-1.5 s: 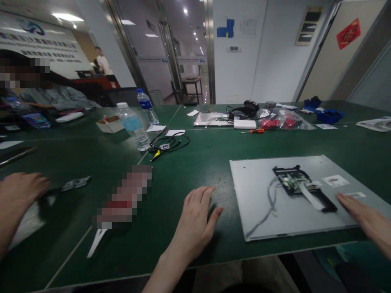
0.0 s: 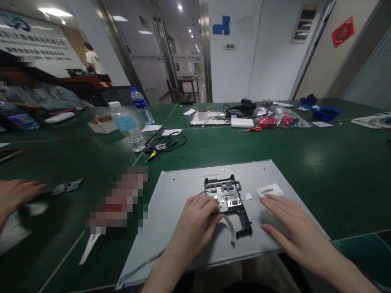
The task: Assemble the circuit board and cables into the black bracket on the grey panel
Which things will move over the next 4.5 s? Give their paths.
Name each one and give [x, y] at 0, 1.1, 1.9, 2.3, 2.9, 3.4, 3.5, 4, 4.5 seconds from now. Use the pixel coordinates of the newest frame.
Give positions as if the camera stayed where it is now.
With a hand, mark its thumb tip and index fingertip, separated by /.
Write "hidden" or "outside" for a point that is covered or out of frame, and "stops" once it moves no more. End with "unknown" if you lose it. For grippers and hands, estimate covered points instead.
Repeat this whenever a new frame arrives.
white flat ribbon cable: [229, 224] [219, 205] [224, 207] stops
left hand: [218, 215]/[219, 217] [222, 210]/[222, 200] [224, 216]/[224, 220] [225, 219]/[224, 209] [226, 221]/[228, 197] [228, 222]/[226, 195] [228, 222]/[226, 195] [227, 217]/[226, 195] [223, 216]/[226, 200]
right hand: [266, 228]/[258, 203] [227, 199]/[229, 197] [223, 199]/[225, 200] [221, 196]/[226, 197] [224, 192]/[225, 193] [228, 206]/[225, 196] [228, 209]/[224, 196] stops

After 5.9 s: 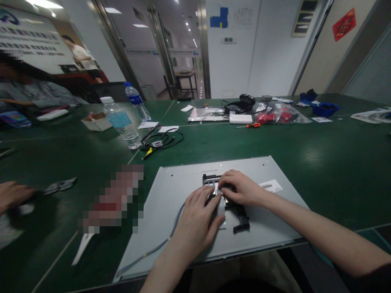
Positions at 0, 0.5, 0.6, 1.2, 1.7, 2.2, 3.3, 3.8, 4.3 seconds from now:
left hand: [220, 215]/[224, 195] [220, 215]/[224, 196] [220, 215]/[224, 196] [219, 213]/[225, 194] [219, 214]/[224, 205] stops

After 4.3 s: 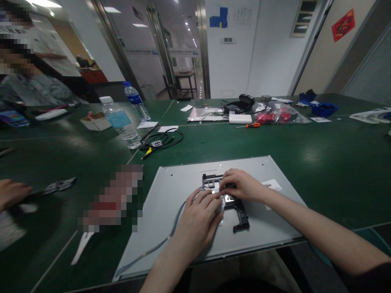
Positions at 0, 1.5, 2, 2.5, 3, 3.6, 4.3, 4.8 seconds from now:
left hand: [220, 213]/[226, 205] [218, 214]/[224, 205] [220, 215]/[225, 213] [222, 216]/[226, 214] stops

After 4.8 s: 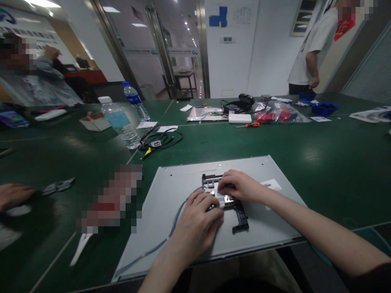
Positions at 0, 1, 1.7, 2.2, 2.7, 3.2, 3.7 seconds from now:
left hand: [222, 216]/[226, 218] [220, 218]/[227, 205] [221, 217]/[224, 212] [217, 212]/[223, 211] [218, 217]/[223, 215] [219, 219]/[226, 207] [220, 218]/[226, 209]

